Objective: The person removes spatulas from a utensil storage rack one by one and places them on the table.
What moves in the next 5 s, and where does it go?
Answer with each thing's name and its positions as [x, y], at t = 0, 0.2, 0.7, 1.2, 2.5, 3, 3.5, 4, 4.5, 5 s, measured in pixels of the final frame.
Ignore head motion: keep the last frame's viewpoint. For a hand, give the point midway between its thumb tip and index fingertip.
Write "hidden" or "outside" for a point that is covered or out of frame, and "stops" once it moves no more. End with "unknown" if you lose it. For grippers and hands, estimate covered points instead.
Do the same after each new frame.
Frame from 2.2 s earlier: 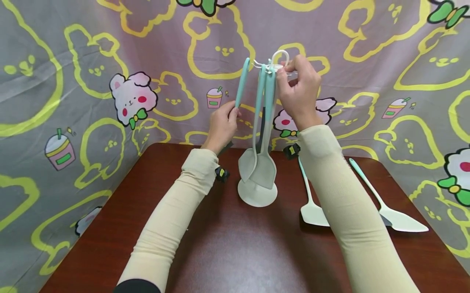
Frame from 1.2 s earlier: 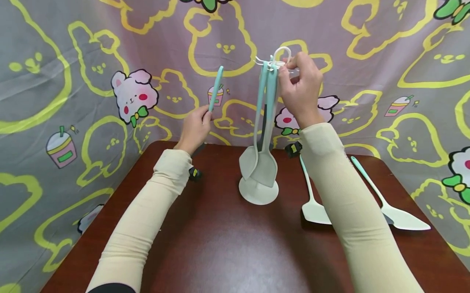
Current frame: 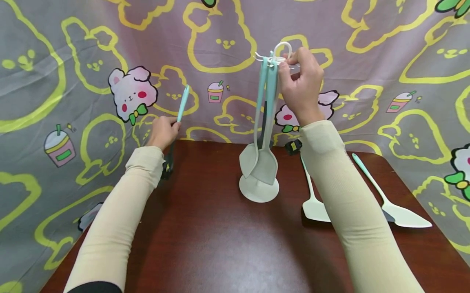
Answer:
dark gray spatula with teal handle: [179, 117] [177, 122] [161, 140] [163, 149] [164, 157] [164, 158] [163, 158] [166, 155] [156, 177] [156, 177]
left hand: [179, 122] [174, 128] [158, 146] [160, 155] [158, 167] [158, 167] [158, 168] [158, 161] [174, 131] [197, 117]

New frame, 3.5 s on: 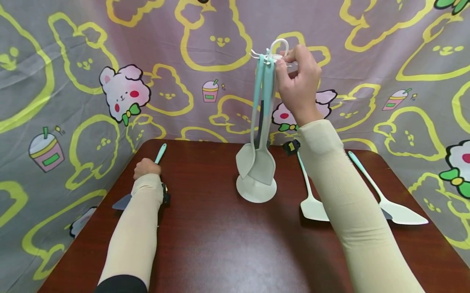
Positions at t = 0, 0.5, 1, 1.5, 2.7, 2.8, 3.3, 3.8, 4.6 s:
dark gray spatula with teal handle: [157, 160] [159, 157] [149, 181] stops
left hand: [152, 170] [152, 162] [168, 132] [192, 118] [236, 111] [239, 111] [246, 111] [252, 111] [256, 112]

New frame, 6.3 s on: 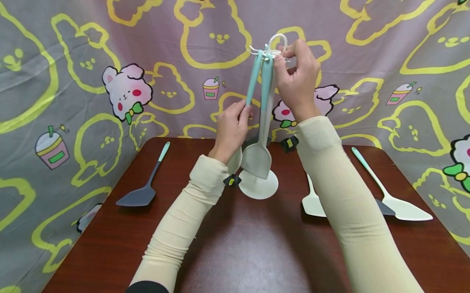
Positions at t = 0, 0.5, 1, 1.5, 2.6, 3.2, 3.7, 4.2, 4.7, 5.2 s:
cream spatula with teal handle: [248, 103] [248, 102] [247, 100] [246, 100] [243, 100] [241, 100] [238, 100] [236, 99] [235, 101] [228, 104]
left hand: [250, 108] [249, 108] [249, 107] [248, 106] [244, 106] [243, 105] [241, 104] [237, 104] [236, 104] [229, 107]

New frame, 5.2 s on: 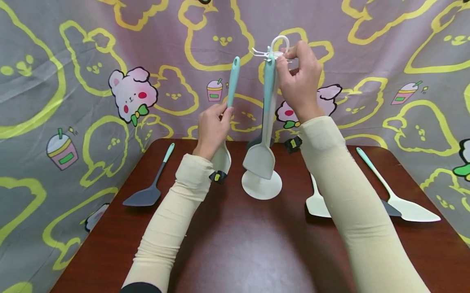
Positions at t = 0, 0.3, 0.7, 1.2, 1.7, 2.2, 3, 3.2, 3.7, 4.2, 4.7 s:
cream spatula with teal handle: [230, 104] [222, 111] [212, 119] [200, 128] [196, 135] [197, 140] [192, 147] [192, 149] [189, 151] stops
left hand: [231, 108] [222, 118] [213, 125] [202, 134] [198, 141] [198, 147] [192, 156] [190, 157] [186, 160] stops

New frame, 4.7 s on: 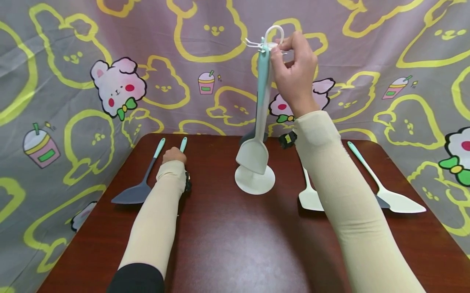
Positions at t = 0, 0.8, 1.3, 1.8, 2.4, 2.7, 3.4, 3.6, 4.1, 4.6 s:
cream spatula with teal handle: [182, 149] [174, 173] stops
cream spatula with teal handle: [261, 113] [261, 113] [261, 113] [261, 113] [261, 113] [261, 113] [255, 106] stops
left hand: [179, 157] [179, 148] [193, 111] [220, 99] [246, 109] [257, 107] stops

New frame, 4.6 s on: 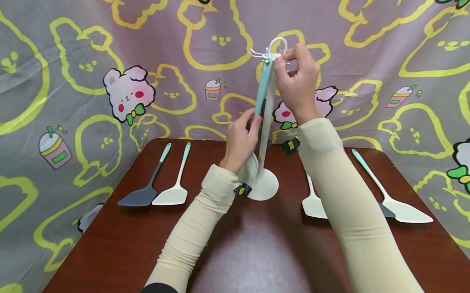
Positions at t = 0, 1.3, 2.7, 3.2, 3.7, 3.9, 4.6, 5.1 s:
cream spatula with teal handle: [257, 113] [254, 112] [253, 112] [253, 112] [252, 111] [251, 111] [249, 112] [242, 112]
left hand: [260, 115] [257, 114] [255, 115] [256, 114] [255, 114] [255, 115] [253, 113] [246, 115]

